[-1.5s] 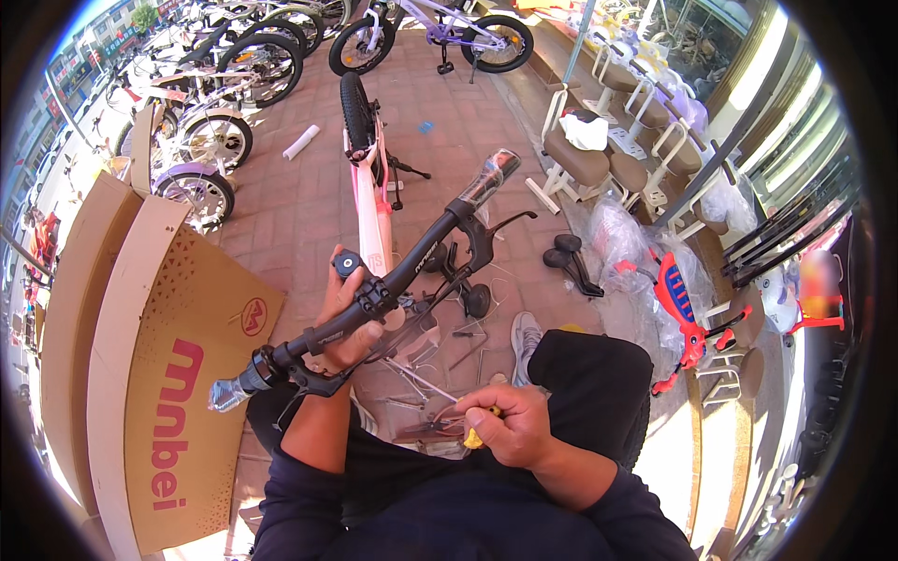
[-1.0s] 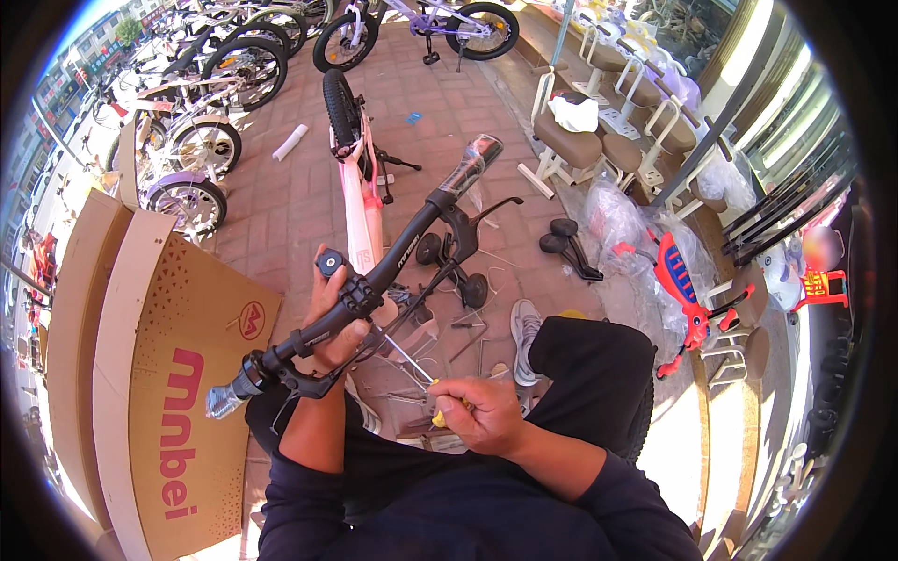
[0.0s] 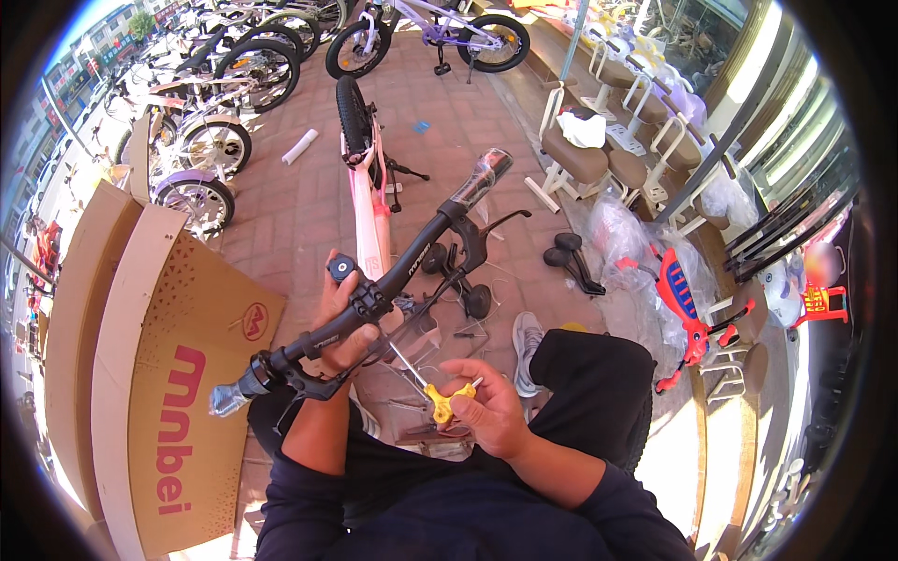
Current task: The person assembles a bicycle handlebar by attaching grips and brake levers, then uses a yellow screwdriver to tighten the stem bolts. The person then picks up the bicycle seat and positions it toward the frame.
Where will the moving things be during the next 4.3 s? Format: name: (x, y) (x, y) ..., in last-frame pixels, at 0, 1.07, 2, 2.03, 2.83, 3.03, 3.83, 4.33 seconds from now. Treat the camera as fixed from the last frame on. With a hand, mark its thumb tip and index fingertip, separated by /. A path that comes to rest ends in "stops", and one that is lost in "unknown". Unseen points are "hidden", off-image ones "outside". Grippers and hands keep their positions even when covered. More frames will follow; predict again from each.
left hand: (375, 334)/(355, 272) (390, 330)/(370, 270) (394, 331)/(376, 268) (394, 331)/(377, 268) (386, 332)/(375, 276) (388, 331)/(369, 267) (388, 325)/(367, 265) (378, 425)/(360, 383)
right hand: (447, 412)/(442, 380) (442, 419)/(451, 389) (447, 412)/(452, 382) (450, 406)/(456, 380) (446, 407)/(449, 378) (452, 404)/(440, 389) (428, 276)/(417, 263) (411, 268)/(404, 259)

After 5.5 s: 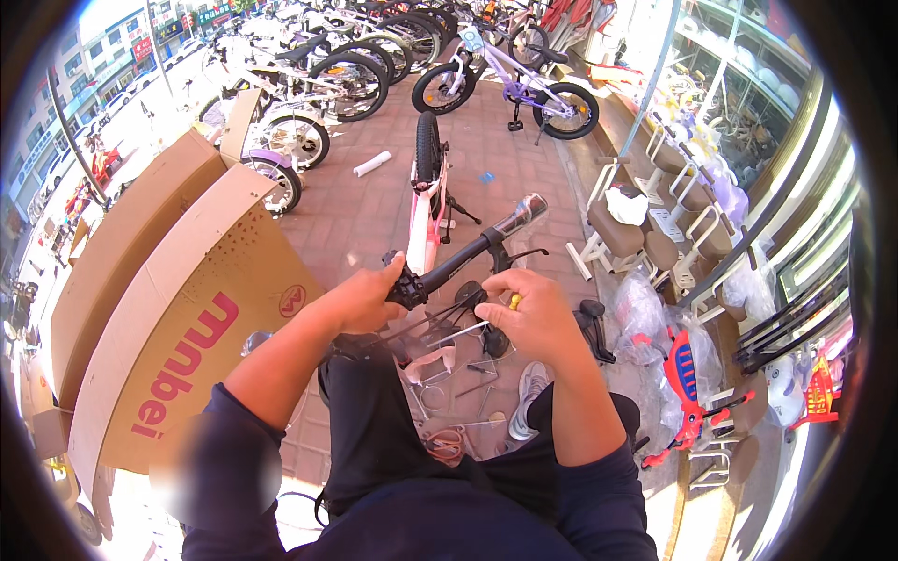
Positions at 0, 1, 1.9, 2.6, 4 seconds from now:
yellow three-way hex wrench: (512, 303) (455, 347) (469, 369) stops
left hand: (398, 315)/(397, 253) (396, 314)/(413, 265) stops
right hand: (481, 314)/(486, 289) (456, 366)/(458, 345) (479, 380)/(474, 356) (464, 373)/(470, 343) (460, 378)/(477, 354)

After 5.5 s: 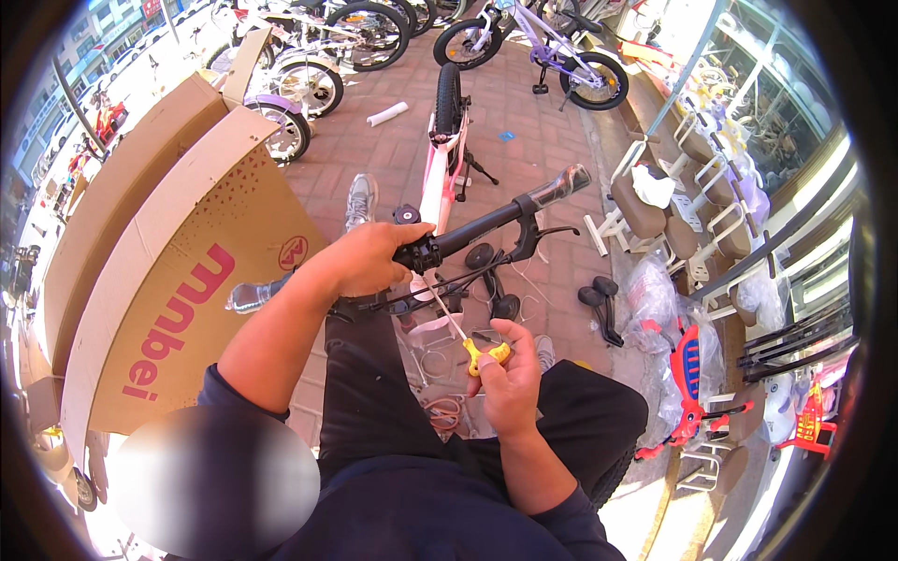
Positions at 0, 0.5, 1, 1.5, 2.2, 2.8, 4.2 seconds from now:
yellow three-way hex wrench: (480, 356) (457, 353) (467, 353) (449, 356) (469, 346) (454, 357) (465, 353)
right hand: (481, 356)/(492, 324) (453, 365)/(466, 330) (456, 357)/(461, 335) (451, 365)/(455, 342) (447, 357)/(464, 318) (446, 356)/(453, 329) (490, 340)/(472, 339)

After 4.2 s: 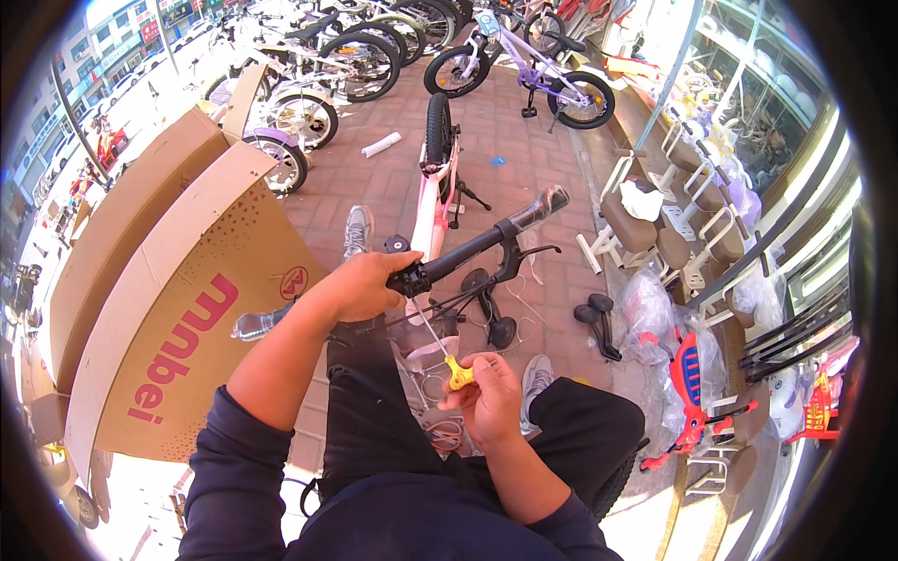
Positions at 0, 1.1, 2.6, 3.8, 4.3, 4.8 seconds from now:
yellow three-way hex wrench: (459, 373) (476, 350) (472, 352) (460, 359) stops
right hand: (481, 359)/(464, 359) (491, 356)/(483, 338) (467, 357)/(469, 330) (461, 367)/(482, 330) (458, 358)/(463, 333) (456, 366)/(469, 343)

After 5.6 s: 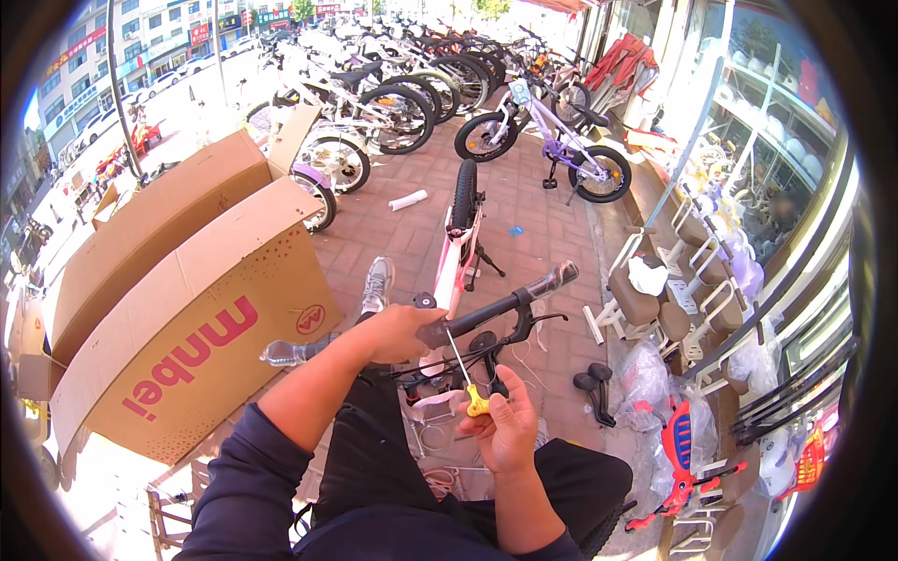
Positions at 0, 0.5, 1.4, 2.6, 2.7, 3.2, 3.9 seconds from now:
yellow three-way hex wrench: (477, 403) (482, 397) (457, 414) (469, 401) (473, 400) (468, 405) (475, 394)
right hand: (493, 396)/(492, 372) (473, 401)/(475, 390) (454, 420)/(446, 399) (467, 406)/(475, 381) (475, 410)/(490, 375) (467, 406)/(467, 379) (461, 402)/(474, 381)

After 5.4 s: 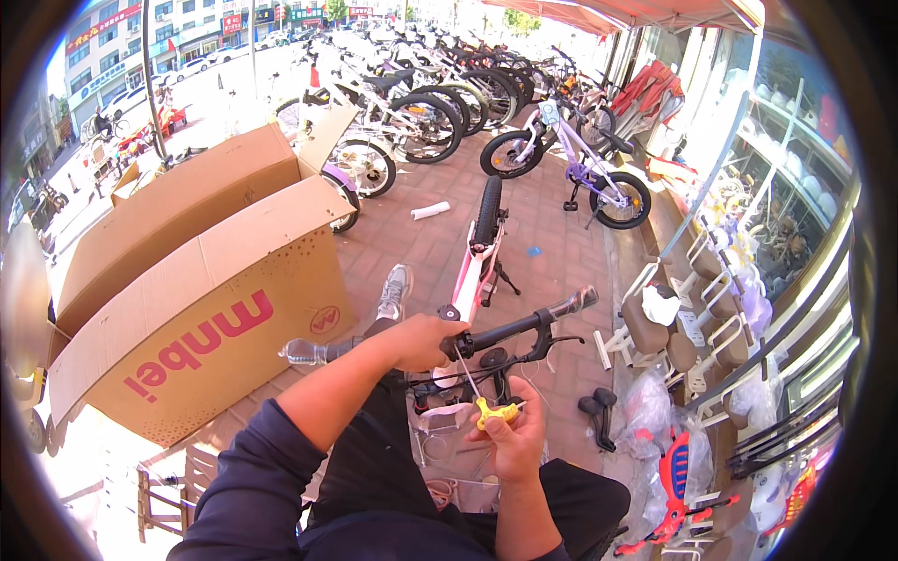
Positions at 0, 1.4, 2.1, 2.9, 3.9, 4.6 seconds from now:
yellow three-way hex wrench: (491, 414) (483, 416) (459, 421) (498, 410) (500, 421) (502, 405)
left hand: (442, 363)/(465, 325) (441, 363)/(466, 324) (440, 361)/(465, 324) (443, 357)/(463, 319) (457, 361)/(461, 327) (465, 355)/(462, 330)
right hand: (487, 416)/(507, 380) (496, 404)/(482, 402) (446, 436)/(469, 410) (516, 402)/(495, 392) (513, 413)/(502, 400) (503, 407)/(503, 391)

